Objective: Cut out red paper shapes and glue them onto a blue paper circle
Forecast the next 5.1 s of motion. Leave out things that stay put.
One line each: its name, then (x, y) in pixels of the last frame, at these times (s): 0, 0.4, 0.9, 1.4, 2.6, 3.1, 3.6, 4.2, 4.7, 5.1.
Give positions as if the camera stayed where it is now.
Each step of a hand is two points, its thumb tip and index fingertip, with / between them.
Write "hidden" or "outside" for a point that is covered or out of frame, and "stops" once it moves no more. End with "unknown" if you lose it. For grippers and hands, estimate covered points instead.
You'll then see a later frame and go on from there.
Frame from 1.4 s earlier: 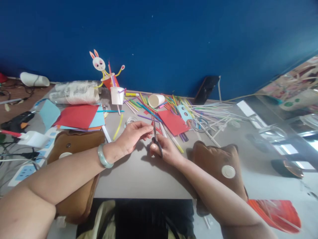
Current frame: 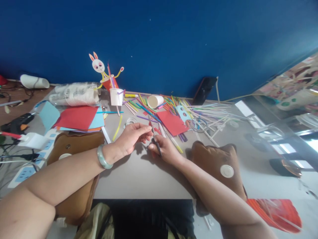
scissors: (155, 137) (154, 137) (154, 137) (154, 137) (154, 135) (169, 131) (178, 128) (160, 137) stops
small red paper cutout: (150, 124) (150, 124) (150, 124) (150, 124) (150, 125) (149, 127) (142, 150) stops
left hand: (153, 127)/(150, 132) (153, 127)/(150, 133) (153, 127)/(150, 133) (153, 127)/(150, 133) (152, 127)/(150, 133) (149, 129)/(147, 133) (141, 149)/(135, 149) (136, 143)/(136, 142) (144, 140)/(148, 139) (141, 137)/(140, 139)
right hand: (146, 144)/(155, 146) (147, 145)/(156, 146) (147, 144)/(156, 146) (147, 145)/(156, 147) (147, 142)/(156, 145) (158, 132)/(167, 133) (166, 128)/(174, 129) (166, 133)/(169, 128) (169, 135)/(171, 127) (166, 132)/(170, 129)

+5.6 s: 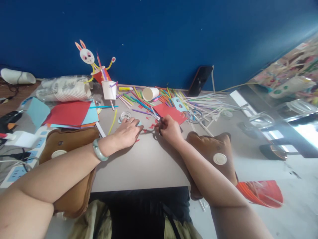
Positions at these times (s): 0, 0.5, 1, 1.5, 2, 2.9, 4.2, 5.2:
scissors: (155, 129) (172, 119) (154, 130) (154, 129) (173, 115) (166, 120) (155, 129) (154, 130)
blue paper circle: (137, 123) (139, 122) (137, 123) (147, 119) stops
small red paper piece: (153, 125) (153, 125) (153, 125) (153, 125) (159, 122) (151, 128) (146, 141) (146, 141)
left hand: (139, 134)/(141, 131) (142, 130)/(144, 131) (138, 137)/(136, 136) (137, 137)/(133, 138) (137, 138)/(136, 140) (148, 128)/(146, 129) (137, 138)/(135, 138) (138, 135)/(140, 137)
right hand: (158, 128)/(162, 124) (164, 121)/(172, 118) (162, 129)/(162, 124) (160, 129)/(162, 124) (158, 126)/(164, 122) (151, 129)/(159, 125) (149, 141)/(155, 135) (149, 140)/(155, 135)

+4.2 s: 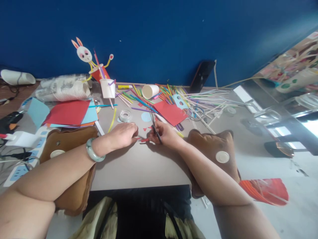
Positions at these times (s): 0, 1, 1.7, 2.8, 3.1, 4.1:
scissors: (155, 127) (154, 128) hidden (145, 129) stops

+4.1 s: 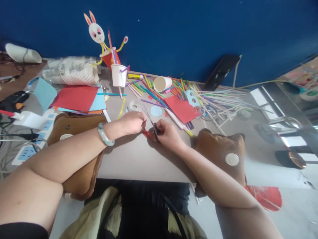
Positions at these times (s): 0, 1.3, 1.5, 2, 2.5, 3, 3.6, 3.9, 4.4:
scissors: (154, 125) (159, 125) (160, 124) (168, 121) (164, 120) (164, 121) (164, 122) (165, 123) (176, 116)
small red paper piece: (148, 133) (152, 129) (153, 129) (157, 128) (156, 106) (155, 108) (155, 110) (156, 110) (159, 120)
left hand: (140, 128)/(142, 130) (149, 127)/(153, 130) (153, 133)/(154, 134) (157, 133)/(152, 135) (157, 109)/(154, 111) (157, 110)/(154, 110) (157, 111)/(154, 112) (159, 112)/(155, 113) (161, 117)/(159, 114)
right hand: (151, 134)/(160, 130) (151, 134)/(160, 129) (152, 136)/(161, 129) (155, 133)/(165, 125) (156, 131)/(170, 126) (157, 130)/(173, 127) (158, 130)/(174, 129) (159, 129)/(175, 130) (160, 127)/(169, 124)

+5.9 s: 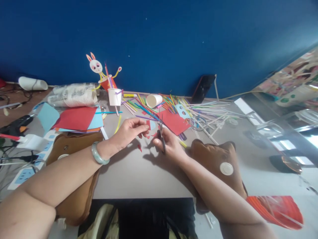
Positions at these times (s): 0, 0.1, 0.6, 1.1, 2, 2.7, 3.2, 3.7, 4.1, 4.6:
scissors: (161, 133) (157, 135) (153, 137) (153, 137) (154, 137) (154, 137) (177, 128) (175, 132) (172, 128) (159, 135)
small red paper piece: (148, 124) (148, 124) (148, 124) (148, 124) (148, 124) (148, 124) (152, 132) (156, 139) (155, 138) (151, 127)
left hand: (150, 126)/(148, 129) (149, 125)/(148, 128) (149, 126)/(148, 128) (150, 127)/(148, 129) (150, 126)/(148, 129) (150, 126)/(148, 129) (154, 131)/(151, 137) (160, 144)/(154, 150) (155, 141)/(150, 141) (152, 129)/(149, 132)
right hand: (151, 139)/(159, 138) (147, 143)/(158, 142) (145, 146)/(156, 145) (146, 145)/(156, 146) (146, 144)/(155, 147) (146, 144)/(156, 148) (157, 134)/(164, 131) (157, 141)/(163, 135) (156, 139)/(163, 133) (152, 142)/(157, 140)

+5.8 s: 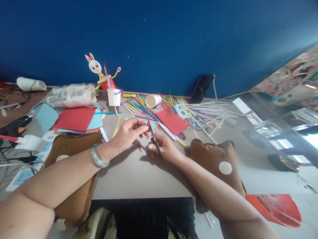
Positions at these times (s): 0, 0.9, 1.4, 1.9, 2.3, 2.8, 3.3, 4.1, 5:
scissors: (153, 137) (152, 136) (163, 129) (161, 131) (165, 129) (157, 135) (152, 138) stops
right hand: (146, 145)/(154, 147) (145, 144)/(154, 149) (150, 135)/(159, 138) (151, 136)/(159, 137) (155, 132)/(161, 135) (149, 140)/(157, 141) (147, 146)/(154, 149) (146, 147)/(156, 149) (145, 145)/(154, 146)

